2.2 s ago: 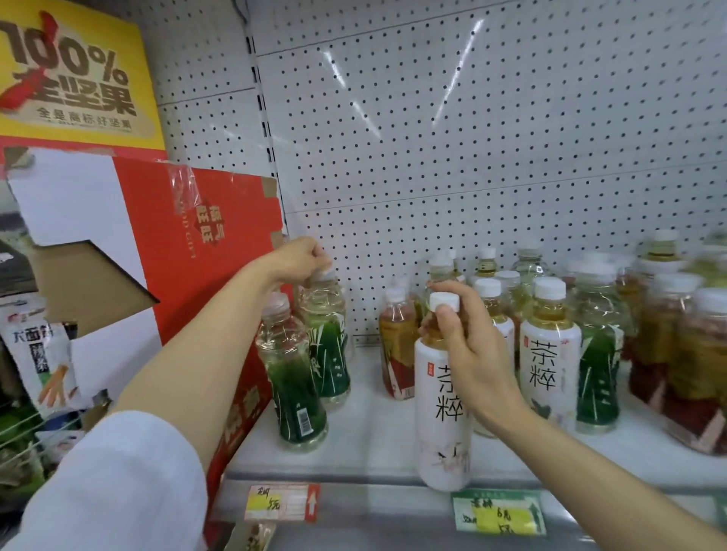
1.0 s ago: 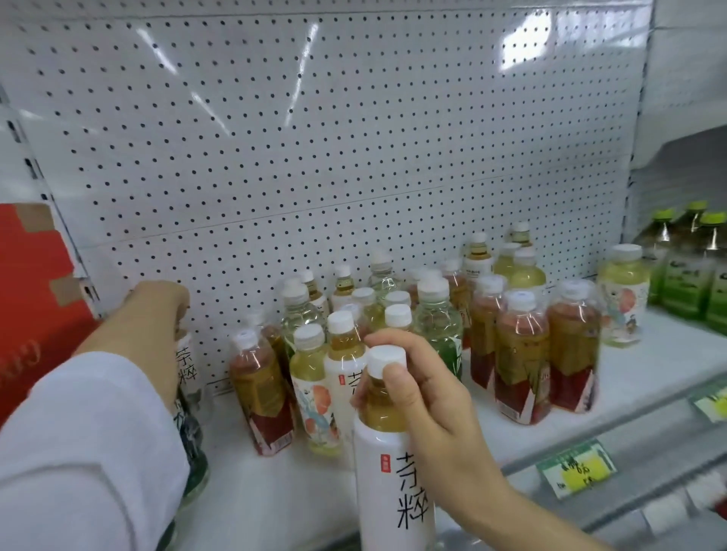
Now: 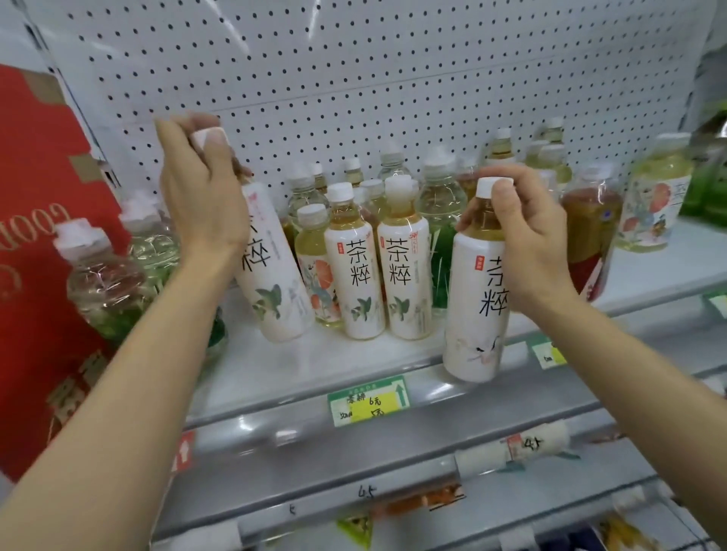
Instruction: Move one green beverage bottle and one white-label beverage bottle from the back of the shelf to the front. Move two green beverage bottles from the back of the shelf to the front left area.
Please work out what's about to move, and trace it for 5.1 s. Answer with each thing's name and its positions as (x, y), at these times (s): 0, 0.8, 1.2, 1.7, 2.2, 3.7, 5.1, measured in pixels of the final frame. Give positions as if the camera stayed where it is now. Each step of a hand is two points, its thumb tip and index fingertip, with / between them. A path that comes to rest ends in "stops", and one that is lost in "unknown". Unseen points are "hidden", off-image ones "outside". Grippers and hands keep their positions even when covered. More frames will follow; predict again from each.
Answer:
white-label tea bottle with pink design: (479, 290) (462, 259) (457, 263) stops
white-label tea bottle with leaf design: (264, 256) (347, 282) stops
green sports drink bottle: (441, 233) (441, 233) (441, 233) (442, 165) (417, 82) (190, 265) (219, 297)
green sports drink bottle: (392, 168) (392, 168) (392, 168) hidden hidden outside (181, 207)
left hand: (216, 138)/(223, 132) (354, 225)/(314, 207) (354, 242)/(315, 228) (459, 175)/(427, 164) outside (140, 146)/(143, 140) (199, 164)/(193, 151)
right hand: (497, 182)/(478, 177) (466, 168)/(448, 163) (459, 184)/(450, 164) (458, 214)/(465, 176) (482, 136)/(468, 116) outside (175, 214)/(197, 195)

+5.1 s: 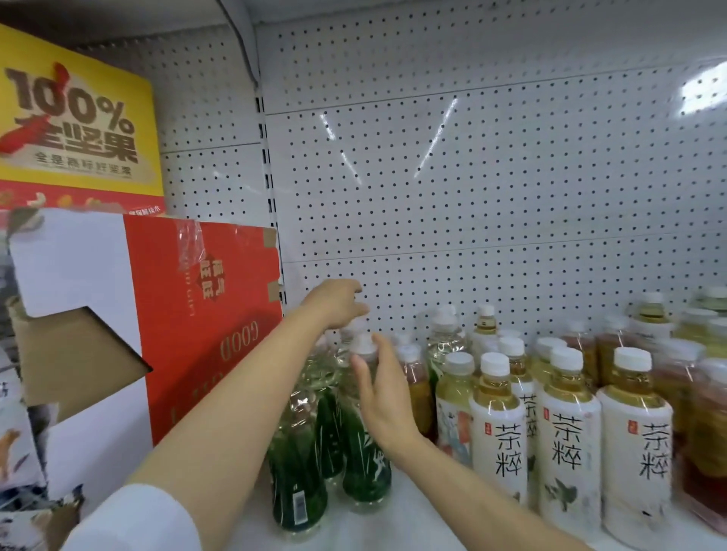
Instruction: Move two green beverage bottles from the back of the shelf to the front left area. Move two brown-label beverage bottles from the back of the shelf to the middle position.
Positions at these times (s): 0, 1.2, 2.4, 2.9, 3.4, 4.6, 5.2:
green sports drink bottle: (363, 429) (367, 411) stops
gold and red label drink bottle: (416, 389) (412, 389) hidden hidden outside outside outside
gold and red label drink bottle: hidden hidden hidden hidden outside (707, 440) (700, 449)
left hand: (365, 303)/(358, 290) (430, 365)/(427, 349) unknown
right hand: (352, 351)/(364, 332) (397, 437)/(408, 379) unknown

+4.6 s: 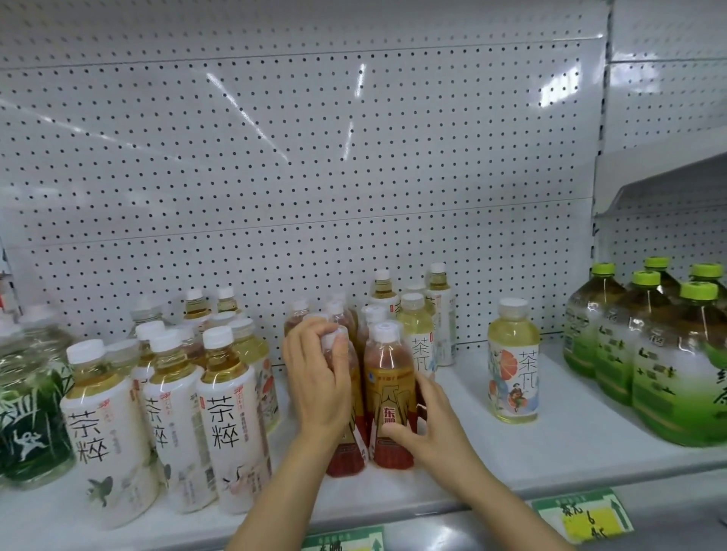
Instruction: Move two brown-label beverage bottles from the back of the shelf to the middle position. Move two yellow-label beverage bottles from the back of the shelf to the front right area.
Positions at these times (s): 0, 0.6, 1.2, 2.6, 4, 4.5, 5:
yellow grapefruit tea bottle: (513, 361) (508, 366) (515, 363) (543, 366) (543, 366) hidden hidden
yellow grapefruit tea bottle: (416, 335) (416, 335) (461, 365) (502, 367) (502, 367) hidden hidden
yellow grapefruit tea bottle: hidden hidden (424, 334) (466, 312) (483, 321) hidden hidden
white-label tea bottle with pink design: (383, 295) (383, 295) (383, 295) (383, 295) (380, 247) (227, 147) (25, 324)
white-label tea bottle with leaf design: (440, 315) (440, 315) (440, 315) (440, 315) (441, 302) (410, 307) (328, 318)
left hand: (337, 332)/(334, 327) (429, 278)/(427, 261) (464, 324)/(467, 318) (478, 293)/(477, 291) (375, 191)/(366, 169) (165, 29)/(178, 46) outside
right hand: (380, 423)/(397, 362) (485, 340)/(489, 310) (498, 321)/(504, 295) (514, 320)/(495, 299) (428, 266)/(432, 255) unknown

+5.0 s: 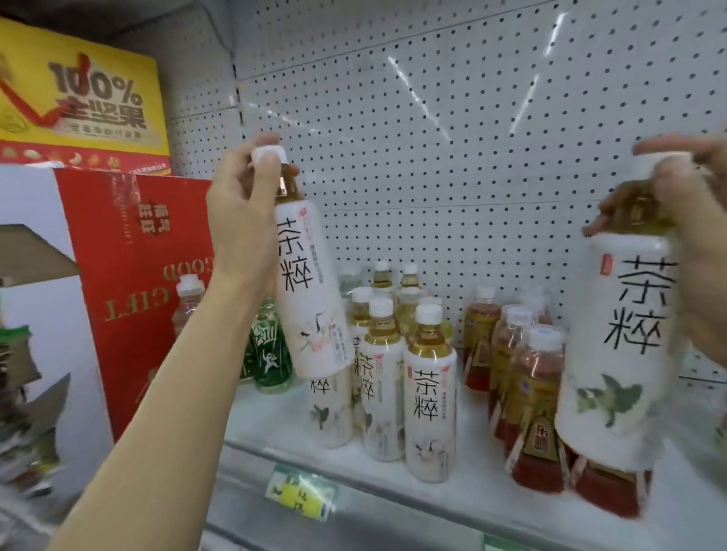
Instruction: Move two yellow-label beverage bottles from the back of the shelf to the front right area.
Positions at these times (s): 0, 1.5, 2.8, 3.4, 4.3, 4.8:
white-label tea bottle with pink design: (304, 278) (291, 351) stops
white-label tea bottle with leaf design: (622, 329) (267, 376) (251, 348) (255, 325) stops
yellow grapefruit tea bottle: hidden hidden (337, 309) (384, 186) (643, 272) outside
yellow grapefruit tea bottle: (409, 309) (409, 309) (409, 309) (409, 309) (427, 281) (560, 242)
left hand: (272, 156)/(281, 146) (299, 461)/(276, 359) (273, 357)/(248, 314) (341, 253)/(347, 248) (431, 233)/(440, 226) (569, 100)/(565, 118)
right hand: (691, 162)/(662, 152) (275, 296)/(274, 280) (339, 303)/(342, 298) (404, 108)/(409, 103) outside/(720, 110) outside

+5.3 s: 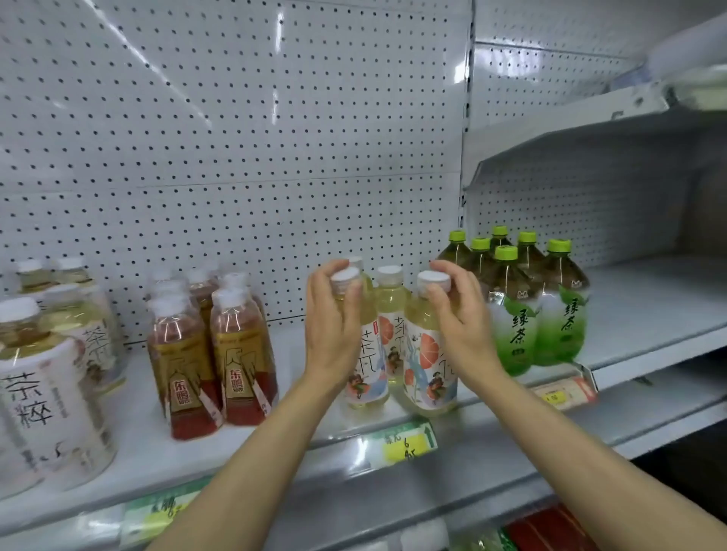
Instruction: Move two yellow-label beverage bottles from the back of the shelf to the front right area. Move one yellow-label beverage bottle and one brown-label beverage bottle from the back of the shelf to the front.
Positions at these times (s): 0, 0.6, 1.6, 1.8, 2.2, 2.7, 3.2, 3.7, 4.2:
yellow grapefruit tea bottle: (431, 347) (400, 338) (402, 322) stops
yellow grapefruit tea bottle: (361, 344) (362, 342) (346, 324) stops
yellow grapefruit tea bottle: (82, 339) (82, 339) (82, 339) (82, 339) (62, 306) outside (94, 218) (202, 269) (378, 328)
gold and red label drink bottle: hidden hidden hidden hidden hidden hidden hidden (39, 267) (87, 226)
left hand: (354, 279)/(348, 265) (358, 281)/(352, 273) (134, 224)/(134, 208) (62, 256)/(57, 241) (81, 307)/(80, 289) outside/(9, 97) (17, 314)/(34, 305) (9, 213)/(23, 198) outside
right hand: (431, 280)/(429, 263) (407, 279)/(402, 271) (265, 281)/(268, 258) (206, 291)/(213, 271) (177, 298)/(186, 277) (14, 216)/(68, 148) (81, 243)/(147, 191) (177, 303)/(232, 237) (346, 358)/(380, 315)

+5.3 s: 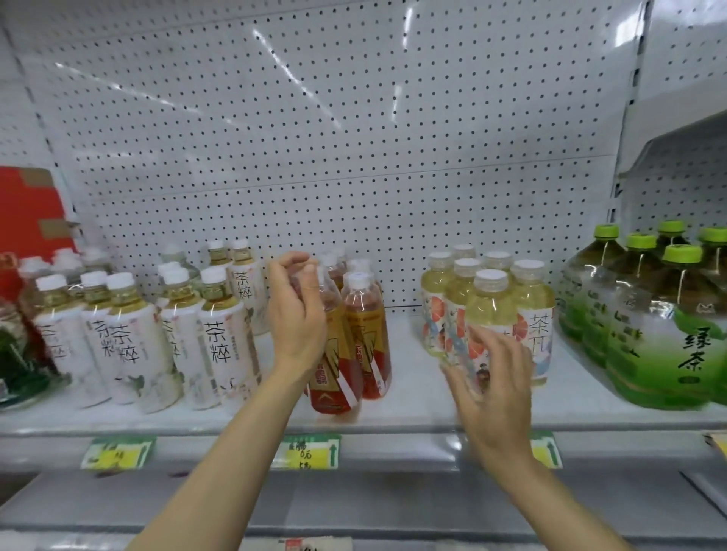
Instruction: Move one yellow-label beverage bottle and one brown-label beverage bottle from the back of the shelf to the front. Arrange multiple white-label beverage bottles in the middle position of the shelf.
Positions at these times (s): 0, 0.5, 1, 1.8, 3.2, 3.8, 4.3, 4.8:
white-label tea bottle with pink design: (227, 341) (227, 341) (227, 341) (215, 342) (234, 281) (214, 307) (107, 287) (107, 287)
white-label tea bottle with leaf design: (141, 347) (141, 347) (141, 347) (141, 347) (141, 347) (141, 347) (159, 356) (265, 326)
gold and red label drink bottle: (367, 337) (367, 337) (352, 340) (341, 341) stops
gold and red label drink bottle: (331, 344) (342, 353) (311, 337) stops
white-label tea bottle with leaf design: (190, 341) (190, 341) (190, 341) (190, 341) (210, 354) (202, 334) (202, 334) (201, 348)
left hand: (305, 265)/(306, 257) (342, 293)/(334, 267) (339, 380)/(285, 317) (174, 366)/(145, 272) (197, 301)/(207, 274) (154, 271)/(153, 237) (165, 287)/(166, 280) (194, 287)/(165, 238)
right hand: (442, 359)/(472, 324) (333, 373)/(373, 319) (339, 372)/(380, 317) (200, 387)/(257, 306) (241, 297)/(257, 299) (219, 325)/(251, 284) (150, 353)/(187, 314) (234, 327)/(271, 296)

